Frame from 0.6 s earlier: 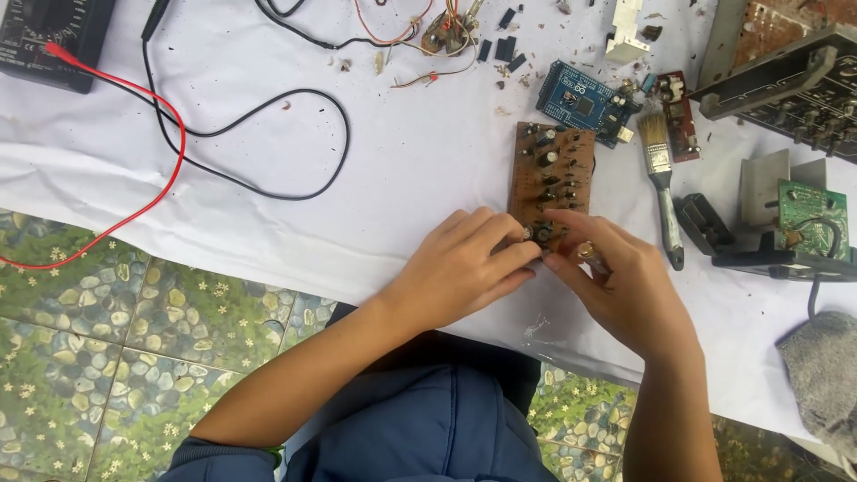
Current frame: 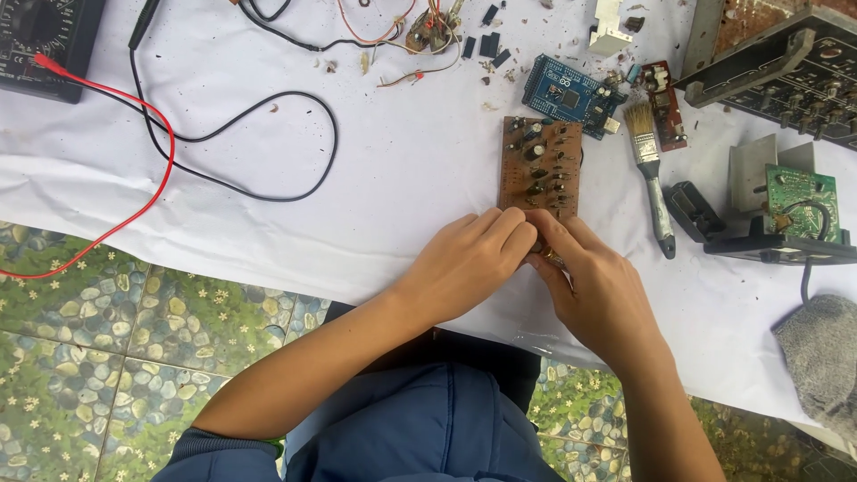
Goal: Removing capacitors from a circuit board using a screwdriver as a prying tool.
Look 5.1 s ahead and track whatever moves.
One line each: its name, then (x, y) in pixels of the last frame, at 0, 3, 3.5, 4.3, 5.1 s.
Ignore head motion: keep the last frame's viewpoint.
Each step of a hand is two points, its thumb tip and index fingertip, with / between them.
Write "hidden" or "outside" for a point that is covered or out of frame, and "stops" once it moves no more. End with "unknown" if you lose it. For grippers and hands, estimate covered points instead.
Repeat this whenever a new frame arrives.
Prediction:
thin metal screwdriver with brass end: (554, 258) (631, 265) (599, 246) (598, 223) (601, 224)
left hand: (512, 243)/(519, 238) (506, 423)/(490, 446) (540, 260)/(535, 209) (531, 262)/(531, 220) (531, 263)/(531, 222)
right hand: (531, 261)/(529, 215) (663, 261)/(618, 281) (633, 239)/(602, 270) (717, 180)/(667, 223) (705, 191)/(658, 227)

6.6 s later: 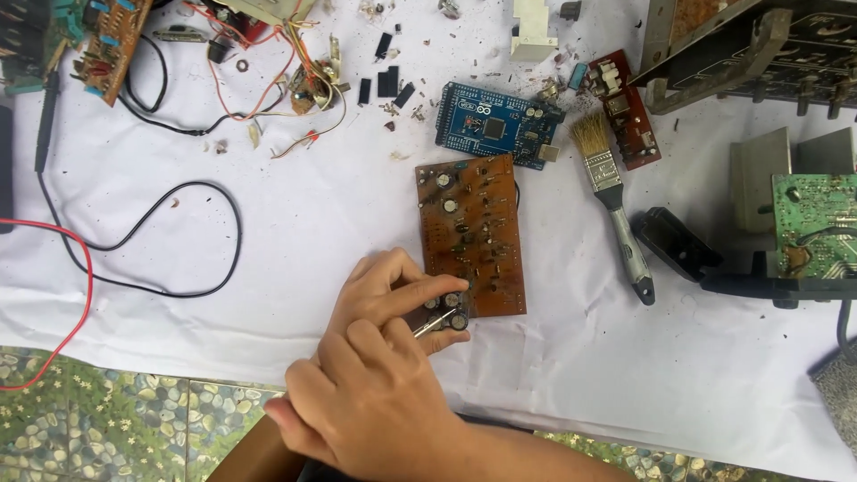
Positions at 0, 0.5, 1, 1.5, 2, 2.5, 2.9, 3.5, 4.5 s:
brown circuit board with capacitors: (471, 240) (470, 242) (466, 241) (455, 245) (451, 242) (450, 247) (457, 245) (471, 242) (465, 247)
thin metal screwdriver with brass end: (386, 351) (389, 357) (392, 355) (398, 371) (397, 366) (394, 370) (401, 371) (447, 388) (636, 381)
left hand: (462, 356)/(456, 288) (470, 359)/(468, 304) (472, 370)/(467, 304) (450, 354)/(463, 298) (436, 344)/(461, 298) (426, 365)/(460, 297) (433, 379)/(459, 315) (446, 344)/(473, 296) (473, 342)/(481, 294)
right hand: (273, 396)/(318, 395) (252, 415)/(327, 394) (269, 400)/(330, 386) (296, 410)/(339, 412) (306, 411)/(358, 414) (298, 408)/(356, 414) (304, 419)/(362, 419) (403, 461)/(423, 436) (718, 444)/outside

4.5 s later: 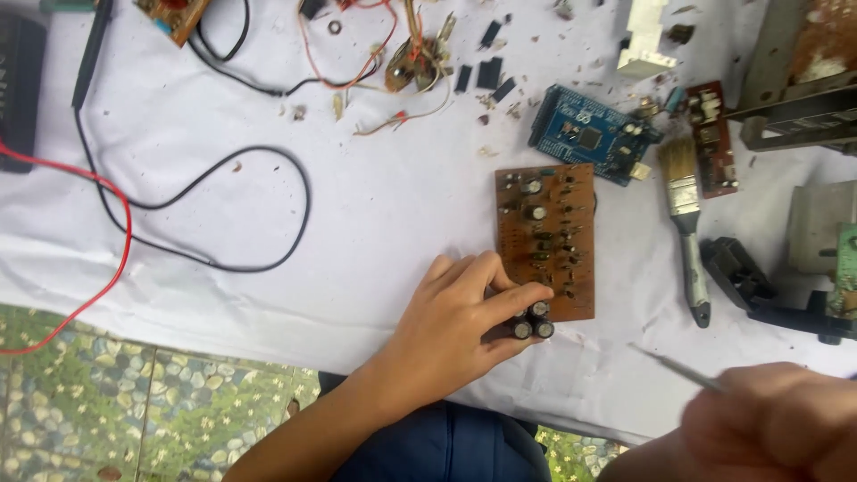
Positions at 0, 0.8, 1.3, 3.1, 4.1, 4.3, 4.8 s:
thin metal screwdriver with brass end: (723, 390) (622, 352) (621, 350) (625, 356) (654, 376) (622, 365) (608, 340)
right hand: (823, 454)/outside (752, 383)/(685, 414) (772, 394)/(683, 402) (764, 385)/(673, 400) (790, 394)/(763, 433) (762, 411)/(666, 416) (741, 362)/(658, 381)

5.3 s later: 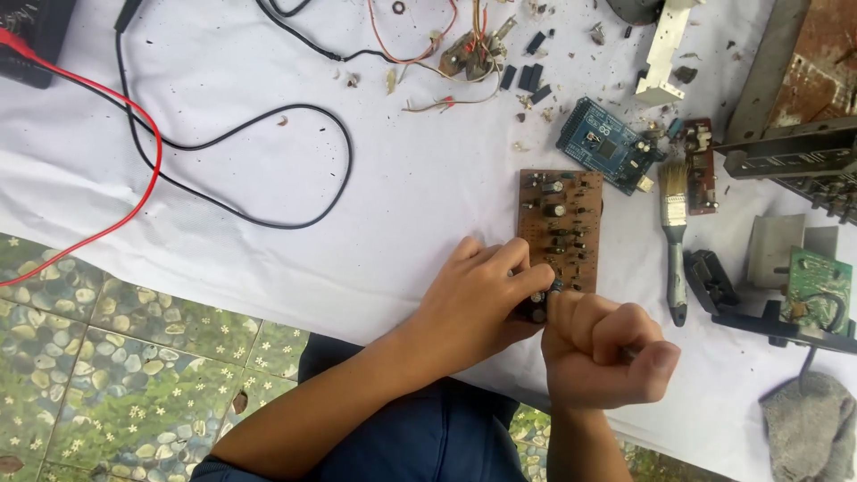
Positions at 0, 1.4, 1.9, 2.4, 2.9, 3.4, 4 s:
brown circuit board with capacitors: (558, 240) (558, 235) (546, 227) stops
thin metal screwdriver with brass end: (589, 325) (610, 327) (556, 324) (626, 334) (608, 315) (652, 351) (616, 325)
right hand: (677, 327)/(611, 355) (718, 341)/(646, 362) (598, 361)/(559, 370) (764, 375)/(676, 383) (705, 322)/(646, 359) (744, 388)/(691, 391) (691, 339)/(659, 378)

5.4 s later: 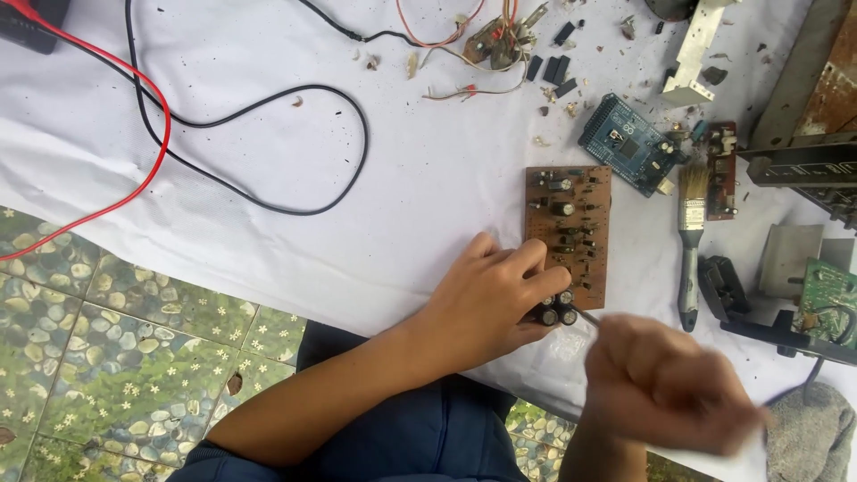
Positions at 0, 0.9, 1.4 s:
thin metal screwdriver with brass end: (636, 351) (631, 345) (664, 357)
right hand: (765, 419)/(669, 409) (750, 385)/(663, 391) (795, 415)/(706, 409)

